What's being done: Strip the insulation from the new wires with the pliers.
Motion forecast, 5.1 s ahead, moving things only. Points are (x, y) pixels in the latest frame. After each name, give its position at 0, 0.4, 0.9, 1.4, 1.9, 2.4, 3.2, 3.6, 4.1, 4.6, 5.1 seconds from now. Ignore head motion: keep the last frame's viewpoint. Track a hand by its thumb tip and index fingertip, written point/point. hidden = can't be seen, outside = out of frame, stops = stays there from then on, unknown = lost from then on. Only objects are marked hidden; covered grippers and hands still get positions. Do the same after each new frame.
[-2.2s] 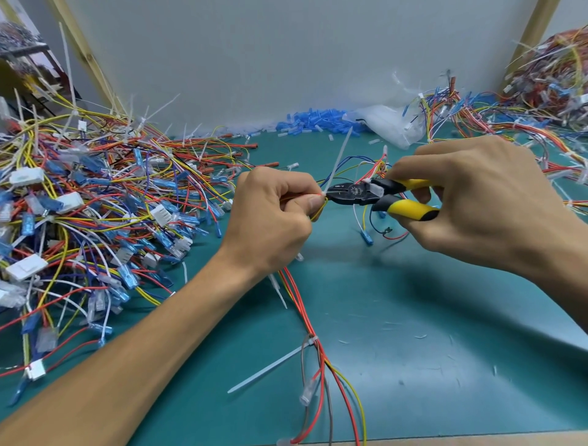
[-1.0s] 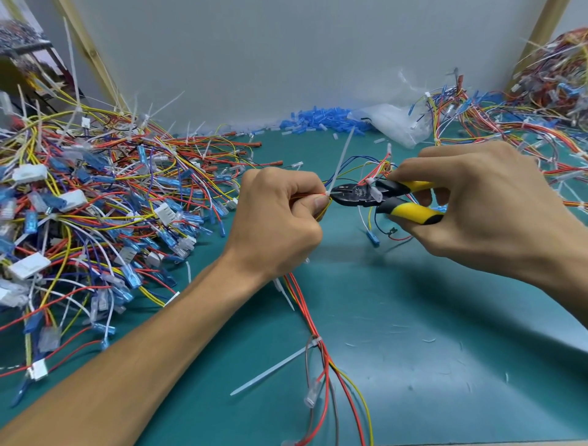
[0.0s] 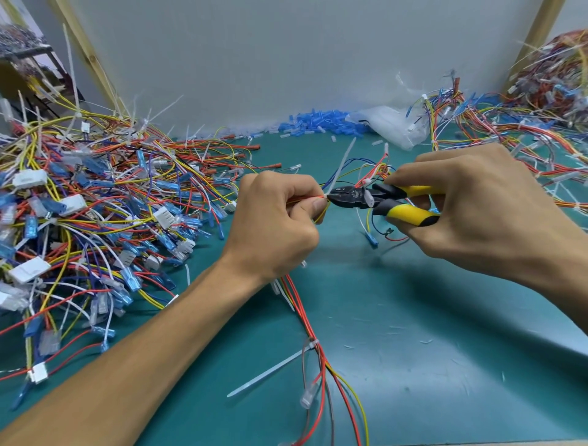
yellow and black pliers: (383, 198) (383, 201) (396, 204) (400, 209) (382, 196) (391, 196) (395, 207) (390, 207) (393, 210) (384, 207) (386, 209)
red and yellow wire harness: (289, 283) (291, 281) (297, 272) (299, 271) (294, 279) (289, 276) (297, 282) (297, 279) (299, 285) stops
left hand: (312, 201)/(313, 217) (324, 201)/(323, 221) (335, 186)/(336, 199) (328, 170)/(325, 187) (323, 185)/(316, 211) (333, 189)/(328, 214) (338, 194)/(334, 219) (340, 194)/(331, 219) (342, 201)/(335, 225) stops
right hand: (391, 210)/(392, 201) (403, 213)/(398, 210) (382, 234)/(410, 244) (419, 247)/(379, 270) (375, 216)/(396, 213) (380, 219)/(397, 212) (411, 232)/(422, 223) (407, 226)/(414, 226) (420, 230)/(419, 224) (388, 221)/(397, 223) (390, 221)/(411, 228)

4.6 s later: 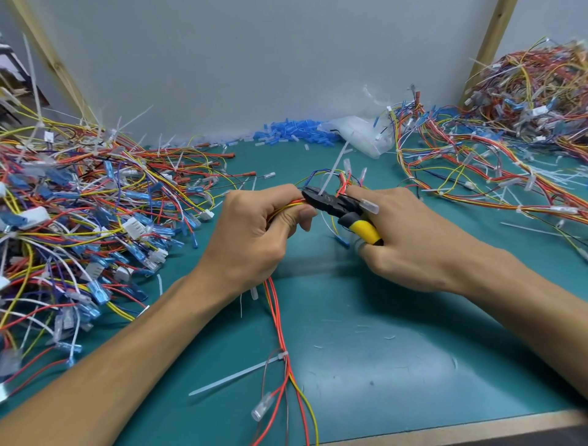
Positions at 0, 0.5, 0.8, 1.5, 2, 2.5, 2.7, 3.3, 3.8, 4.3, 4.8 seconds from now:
yellow and black pliers: (349, 213) (351, 214) (350, 216) (351, 215) (352, 216) (355, 202) (356, 203) (363, 204) (366, 211) (365, 212) (360, 212)
left hand: (307, 203)/(302, 226) (311, 205)/(305, 229) (309, 207)/(304, 230) (313, 202)/(305, 226) (313, 203)/(304, 227) (301, 191)/(298, 216) (300, 190)/(299, 215) (305, 196)/(300, 220) (310, 203)/(302, 226) stops
right hand: (353, 226)/(362, 228) (355, 226)/(374, 232) (360, 231)/(371, 233) (360, 233)/(389, 232) (366, 237)/(389, 232) (373, 226)/(374, 214) (368, 223)/(379, 214) (385, 224)/(384, 217) (394, 233)/(396, 222) (391, 234)/(399, 224) (389, 233)/(389, 223)

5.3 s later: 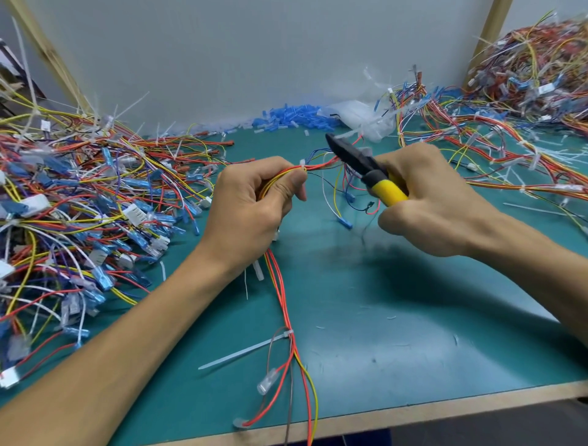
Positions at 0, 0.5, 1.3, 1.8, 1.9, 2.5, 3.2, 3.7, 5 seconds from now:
yellow and black pliers: (372, 173) (377, 166) (380, 150) (396, 140) (402, 137) (366, 164) (361, 183) (365, 176) (353, 191)
red and yellow wire harness: (273, 263) (272, 257) (305, 207) (304, 172) (307, 175) (313, 184) (309, 187) (298, 164) (299, 183)
left hand: (298, 171)/(297, 199) (280, 160)/(290, 189) (279, 146)/(338, 187) (302, 183)/(309, 175) (308, 190)/(313, 176) (300, 187)/(312, 198) (301, 189)/(312, 205) (304, 176)/(315, 167) (286, 179)/(293, 201)
right hand: (390, 213)/(403, 192) (386, 196)/(374, 155) (378, 181)/(368, 153) (390, 171)/(400, 168) (392, 165)/(411, 165) (379, 185)/(381, 142) (370, 198)/(373, 171) (360, 206)/(376, 188) (349, 223)/(362, 191)

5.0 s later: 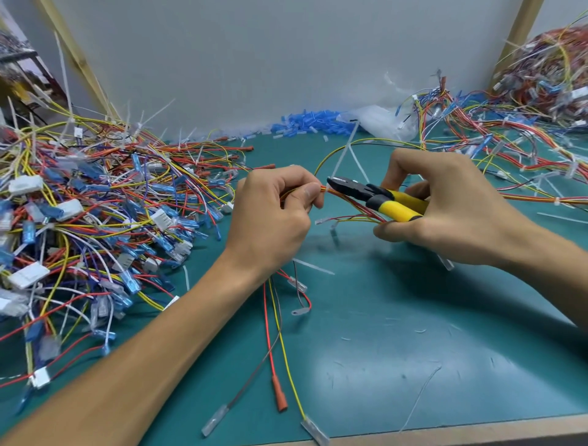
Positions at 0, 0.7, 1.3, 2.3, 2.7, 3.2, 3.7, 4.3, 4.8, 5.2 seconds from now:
yellow and black pliers: (379, 199) (385, 206) (387, 208) (389, 208) (385, 207) (385, 211) (387, 208) (383, 210) (380, 196) (379, 193)
red and yellow wire harness: (323, 189) (331, 191) (333, 193) (334, 193) (332, 191) (334, 197) (335, 192) (327, 192) (317, 188) (317, 184)
left hand: (310, 186)/(318, 208) (316, 186)/(325, 205) (318, 187)/(327, 205) (320, 186)/(329, 206) (318, 186)/(326, 205) (323, 194)/(330, 210) (324, 191)/(334, 205) (346, 195)/(345, 195) (336, 187)/(334, 187) (317, 184)/(317, 197)
right hand: (374, 231)/(389, 199) (384, 231)/(399, 219) (401, 239)/(411, 222) (411, 242)/(414, 225) (409, 231)/(408, 220) (410, 233)/(407, 226) (411, 233)/(398, 230) (407, 234)/(404, 227) (375, 211)/(379, 200) (378, 208)/(389, 201)

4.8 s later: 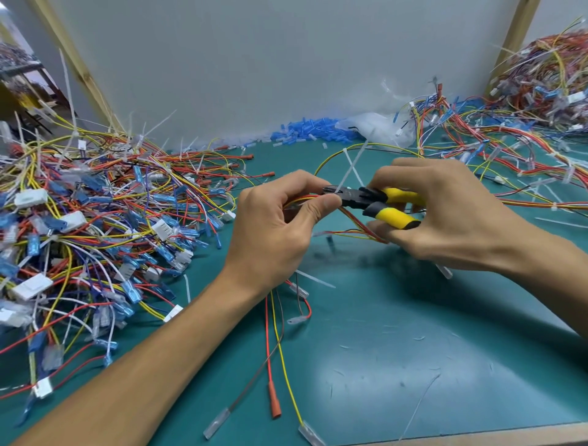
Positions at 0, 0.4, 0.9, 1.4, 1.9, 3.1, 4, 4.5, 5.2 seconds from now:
left hand: (332, 195)/(331, 195) (315, 193)/(314, 205) (323, 192)/(320, 211) (318, 193)/(321, 208) (320, 194)/(322, 208) stops
right hand: (372, 219)/(376, 208) (376, 215)/(386, 208) (389, 220)/(399, 216) (396, 220)/(389, 206) (398, 220)/(394, 207) (401, 222)/(407, 218) stops

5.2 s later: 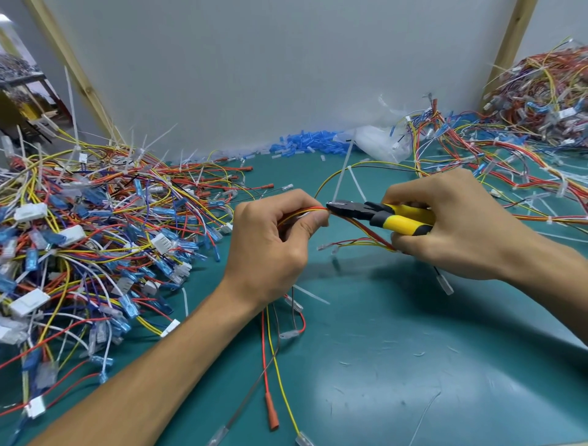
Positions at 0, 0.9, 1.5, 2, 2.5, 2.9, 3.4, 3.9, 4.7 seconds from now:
left hand: (320, 211)/(322, 224) (319, 213)/(327, 218) (314, 196)/(322, 225) (313, 200)/(315, 232) (314, 201)/(313, 233) (315, 199)/(314, 231) (304, 193)/(304, 226) (314, 196)/(309, 233) (317, 202)/(314, 239)
right hand: (396, 237)/(405, 229) (381, 235)/(387, 233) (378, 241)/(400, 231) (386, 232)/(397, 218) (394, 232)/(415, 228) (398, 238)/(417, 227) (393, 228)/(392, 210) (400, 235)/(418, 225) (401, 234)/(425, 229)

